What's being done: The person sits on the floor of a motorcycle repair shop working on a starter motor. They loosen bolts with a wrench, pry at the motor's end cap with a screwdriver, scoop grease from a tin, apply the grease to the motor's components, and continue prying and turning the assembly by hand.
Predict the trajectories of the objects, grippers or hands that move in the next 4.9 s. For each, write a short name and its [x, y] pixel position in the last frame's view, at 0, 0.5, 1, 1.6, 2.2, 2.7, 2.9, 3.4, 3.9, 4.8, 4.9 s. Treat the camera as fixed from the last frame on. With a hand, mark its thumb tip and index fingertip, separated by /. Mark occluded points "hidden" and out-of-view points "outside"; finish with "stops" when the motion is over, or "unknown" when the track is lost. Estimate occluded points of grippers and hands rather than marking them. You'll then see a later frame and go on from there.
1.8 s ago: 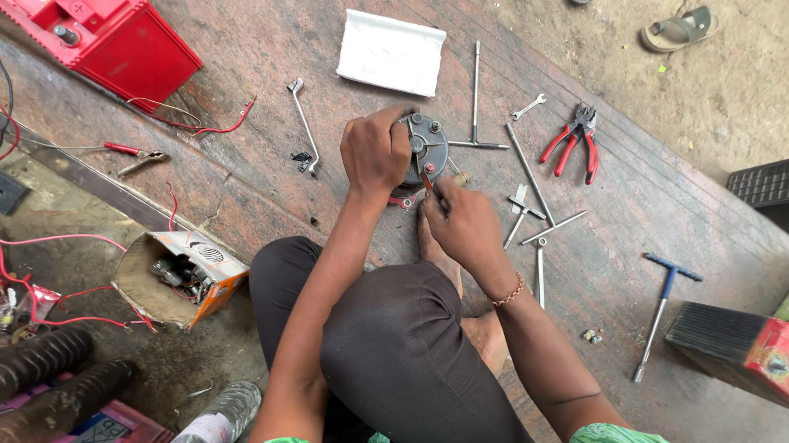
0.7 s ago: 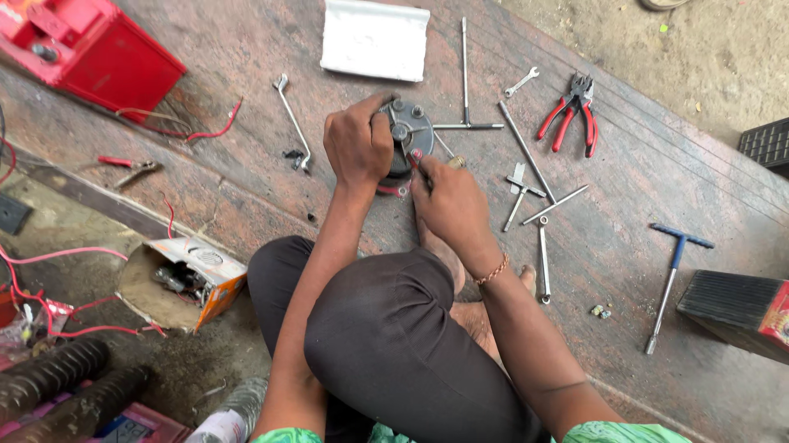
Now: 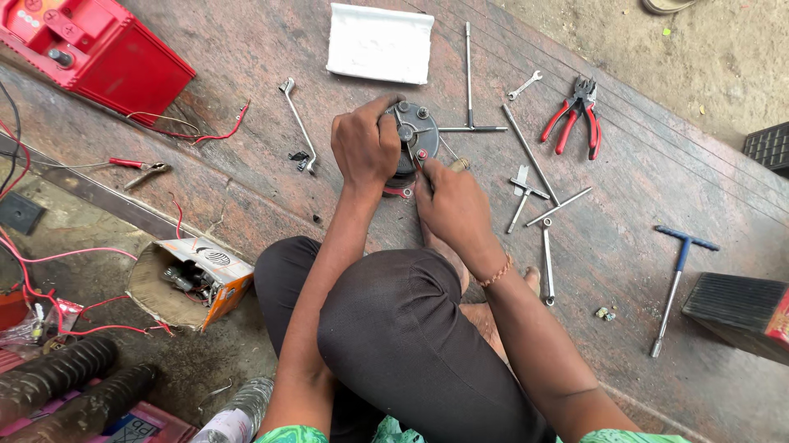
grey starter motor: [409, 138] [409, 137] [409, 133] [410, 132] [406, 135] [404, 134] [404, 135] [405, 139] [393, 156] [386, 161] [385, 162]
short orange-red metal blade: [415, 164] [419, 169] [414, 156] [427, 143] [441, 129] [435, 146] [435, 150] [433, 146] [472, 148] hidden hidden
left hand: [385, 114]/[394, 97] [384, 114]/[396, 96] [387, 113]/[395, 95] [387, 114]/[394, 94] [397, 124]/[397, 96] [388, 117]/[397, 99] [388, 118]/[398, 99] [386, 127]/[395, 102] [393, 144]/[363, 133] [417, 191]/[352, 132] [416, 191]/[352, 132]
right hand: [416, 179]/[423, 164] [418, 182]/[427, 179] [419, 175]/[426, 166] [420, 168]/[429, 165] [458, 139]/[455, 129] [444, 147]/[459, 134] [441, 148]/[455, 135] [442, 153]/[457, 147] [500, 162]/[478, 137] [420, 185]/[406, 143] [419, 185]/[404, 145]

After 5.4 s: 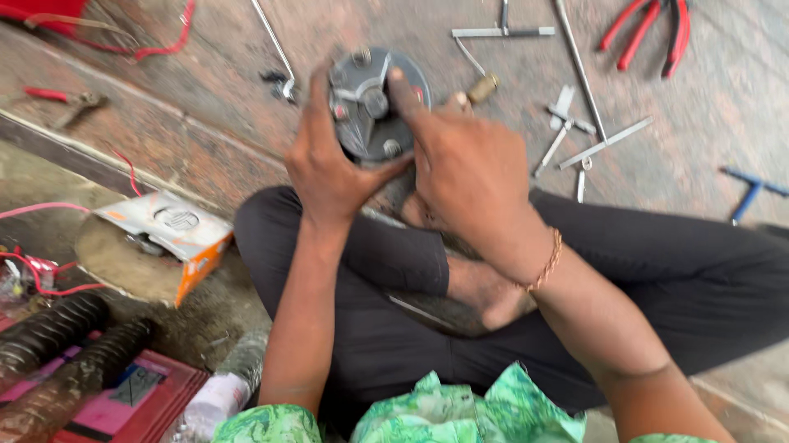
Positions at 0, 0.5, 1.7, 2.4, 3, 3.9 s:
grey starter motor: [376, 106] [379, 100] [388, 80] [391, 79] [393, 78] [390, 73]
left hand: [422, 148]/[322, 66] [427, 148]/[321, 63] [432, 125]/[331, 36] [435, 130]/[334, 36] [438, 128]/[336, 36] [383, 128]/outside
right hand: [428, 134]/[397, 73] [438, 135]/[410, 85] [435, 88]/[411, 46] [441, 102]/[413, 65] [448, 100]/[422, 62] [478, 81]/[458, 71]

